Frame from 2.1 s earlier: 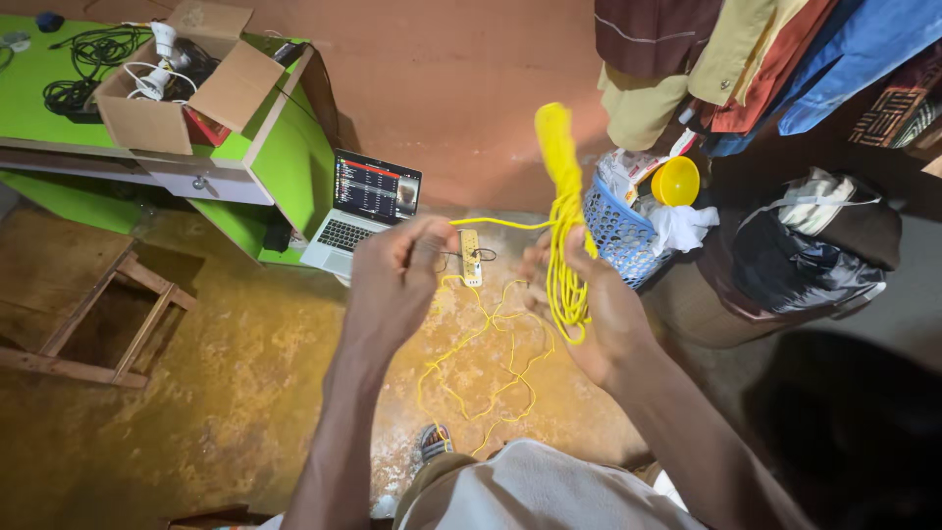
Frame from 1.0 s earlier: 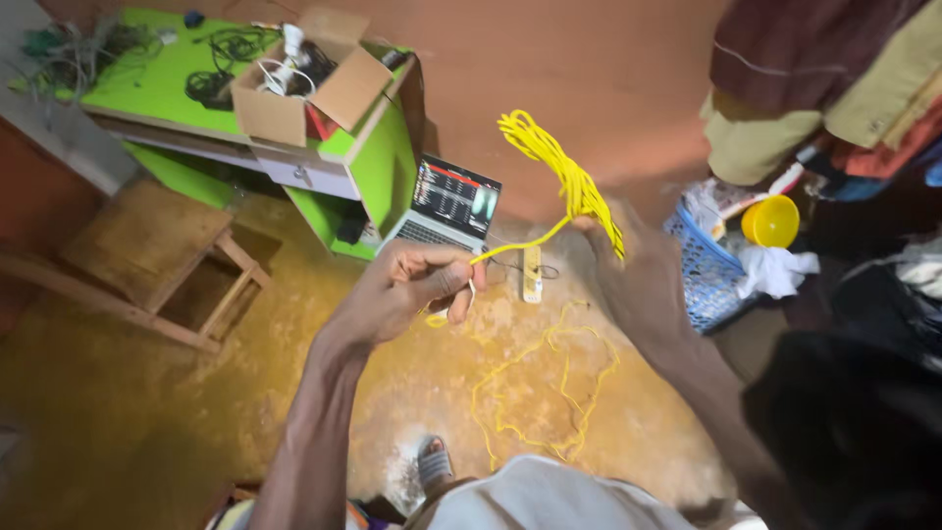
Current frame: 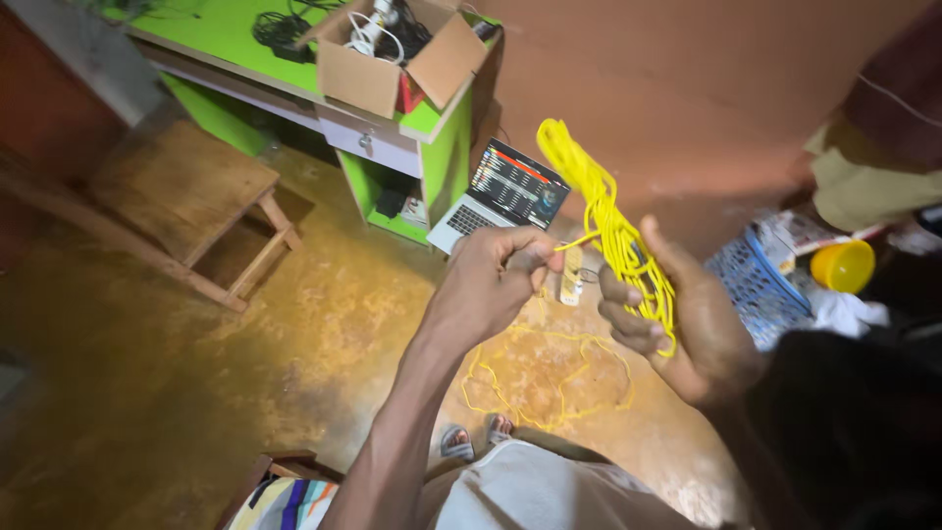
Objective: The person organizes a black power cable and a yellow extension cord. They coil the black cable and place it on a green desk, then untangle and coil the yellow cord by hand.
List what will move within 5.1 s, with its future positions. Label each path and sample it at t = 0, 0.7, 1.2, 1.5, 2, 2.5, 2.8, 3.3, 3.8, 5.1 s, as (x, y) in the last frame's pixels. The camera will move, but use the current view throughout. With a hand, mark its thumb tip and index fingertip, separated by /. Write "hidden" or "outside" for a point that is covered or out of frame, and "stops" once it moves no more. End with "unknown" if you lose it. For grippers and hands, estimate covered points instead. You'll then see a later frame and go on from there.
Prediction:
yellow cord: (606, 224) (513, 229) (440, 160) (411, 221) (496, 214) (624, 246) (620, 281) (701, 314) (902, 320) (886, 297)
left hand: (542, 246)/(548, 266) (474, 234)/(477, 222) (411, 242)/(424, 167) (362, 209)/(407, 196) (458, 232)/(447, 258) (567, 278)/(557, 316) (599, 297)/(590, 319) (672, 294)/(651, 312) (705, 258)/(710, 270) (840, 361)/(801, 347)
right hand: (653, 225)/(610, 263) (533, 236)/(507, 258) (456, 189)/(431, 194) (449, 205)/(431, 209) (473, 286)/(486, 280) (578, 310)/(581, 298) (605, 348)/(625, 306) (769, 252)/(776, 246) outside outside

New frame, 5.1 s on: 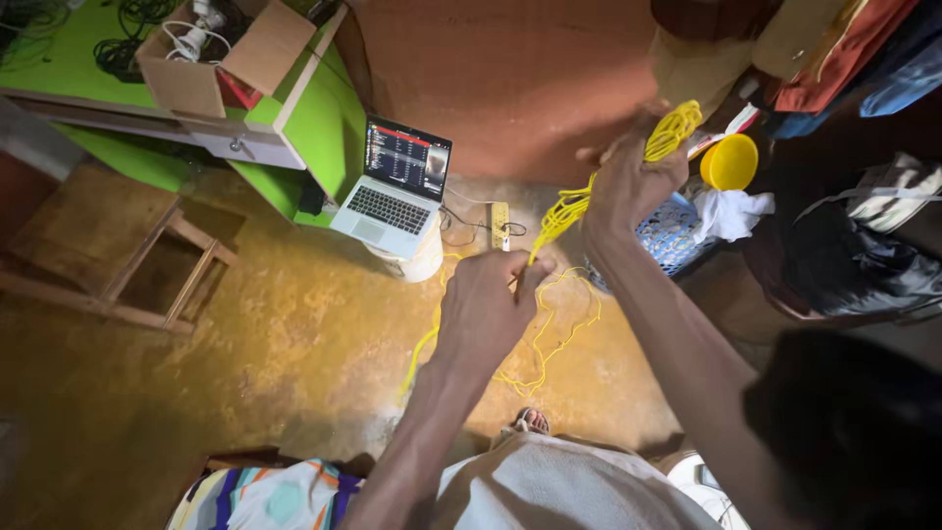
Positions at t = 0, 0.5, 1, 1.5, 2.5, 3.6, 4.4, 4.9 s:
yellow cord: (583, 200) (434, 245) (345, 307) (332, 248) (76, 146) outside outside outside
left hand: (540, 268)/(524, 262) (301, 232)/(312, 263) (208, 287)/(215, 290) (273, 315)/(304, 306) (62, 210)/(98, 228) outside outside outside
right hand: (648, 109)/(641, 116) (427, 291)/(444, 253) (316, 340)/(322, 319) (350, 150)/(333, 198) (82, 171)/(42, 110) outside outside outside

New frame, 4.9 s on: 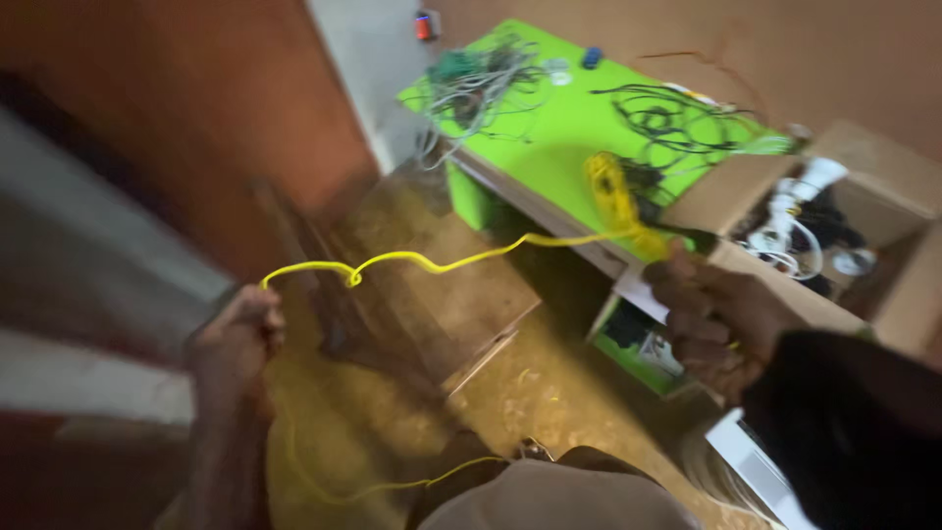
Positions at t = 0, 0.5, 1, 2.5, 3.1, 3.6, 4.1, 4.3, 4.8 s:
yellow cord: (626, 224) (618, 249) (528, 376) outside outside hidden hidden hidden hidden
left hand: (267, 299)/(281, 298) (380, 279)/(309, 204) (493, 401)/(531, 392) outside outside outside outside unknown
right hand: (679, 254)/(679, 295) (647, 296)/(625, 336) (511, 430)/(513, 451) outside outside unknown

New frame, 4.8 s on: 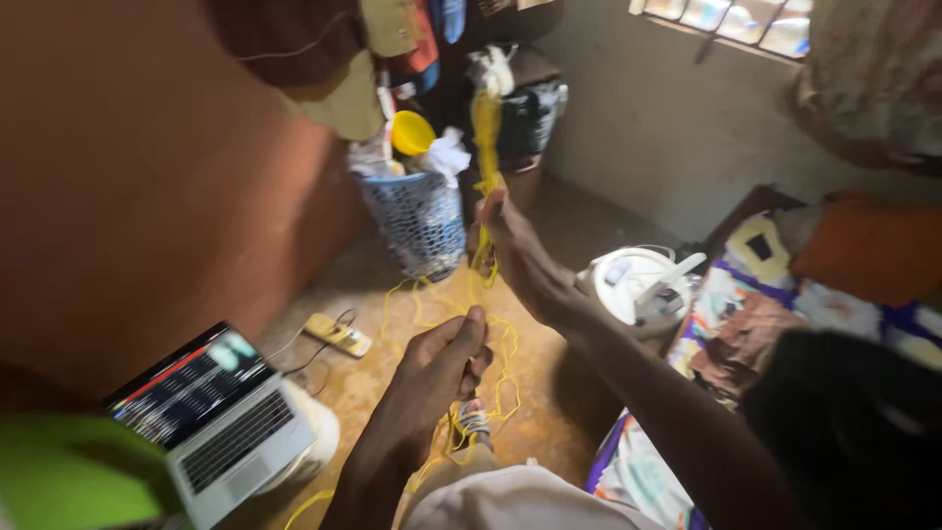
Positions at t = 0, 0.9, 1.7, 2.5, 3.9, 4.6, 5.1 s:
yellow cord: (487, 184) (490, 156) (547, 169) (488, 188) (353, 229) (324, 320) (327, 331)
left hand: (472, 309)/(487, 345) (433, 156)/(386, 116) (605, 132)/(607, 165) (350, 410)/(375, 394) (409, 226)/(454, 252) (390, 415)/(424, 427) (311, 511)/(353, 498)
right hand: (498, 203)/(484, 235) (526, 159)/(549, 182) (503, 167)/(512, 179) (495, 205)/(494, 217) (322, 235)/(345, 262) (344, 331)/(328, 338) (318, 325)/(311, 352)

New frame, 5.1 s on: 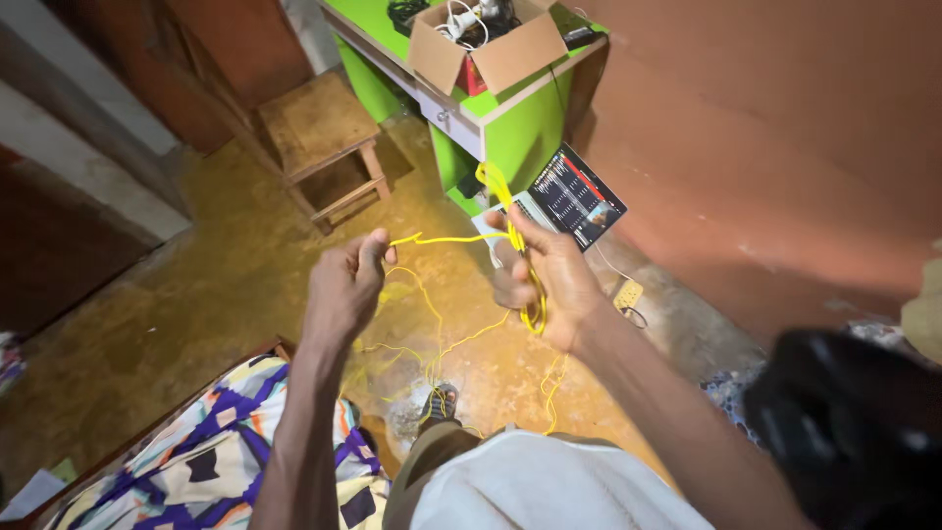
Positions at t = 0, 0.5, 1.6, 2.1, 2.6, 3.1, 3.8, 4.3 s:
yellow cord: (515, 236) (500, 168) (409, 141) (437, 215) (473, 290) (507, 298) (427, 255) (384, 325)
left hand: (383, 232)/(392, 262) (272, 143)/(286, 173) (407, 150)/(399, 163) (370, 169)/(387, 185) (390, 188)/(408, 198) (477, 239)/(485, 236) (443, 267)/(461, 253) (394, 202)/(408, 210)
right hand: (506, 221)/(496, 224) (515, 138)/(513, 124) (400, 171)/(411, 169) (431, 221)/(433, 224) (524, 332)/(516, 332) (548, 335)/(531, 341) (444, 300)/(450, 315) (404, 360)/(408, 342)

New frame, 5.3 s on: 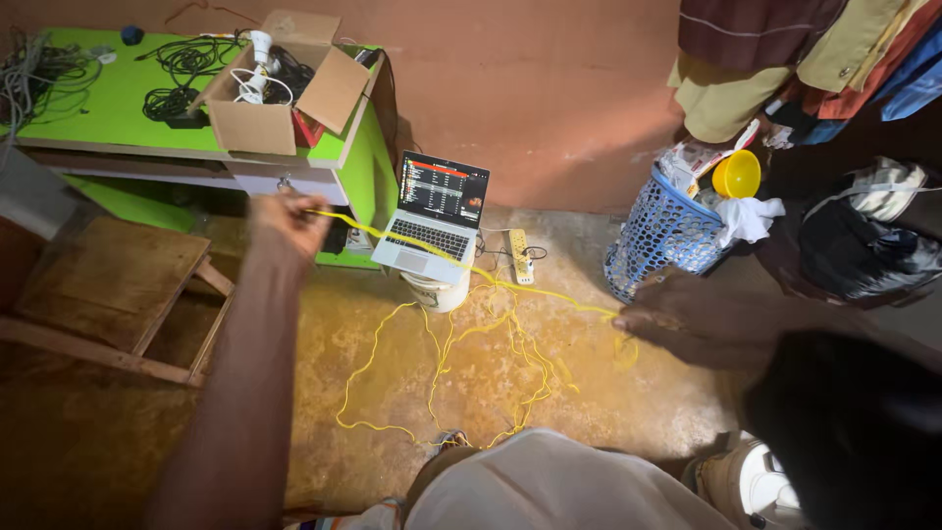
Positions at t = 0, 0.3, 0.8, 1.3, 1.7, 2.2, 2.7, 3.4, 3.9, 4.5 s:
yellow cord: (493, 281) (481, 273) (491, 268) (483, 294) (485, 249) (463, 293) (403, 207) (345, 249) (399, 221) (425, 267)
left hand: (291, 196)/(287, 194) (151, 199)/(168, 205) (159, 206)/(182, 205) (167, 236)/(194, 231) (175, 203)/(209, 196) (85, 281)/(124, 267) (71, 166)/(125, 152) (212, 174)/(205, 181) (201, 196)/(221, 178) (257, 215)/(264, 229)
right hand: (632, 316)/(656, 329) (653, 292)/(714, 318) (645, 296)/(695, 318) (629, 312)/(683, 329) (624, 283)/(679, 305) (597, 310)/(664, 317) (480, 249)/(512, 289) (371, 262)/(409, 289) (432, 249)/(464, 271) (467, 276)/(495, 300)

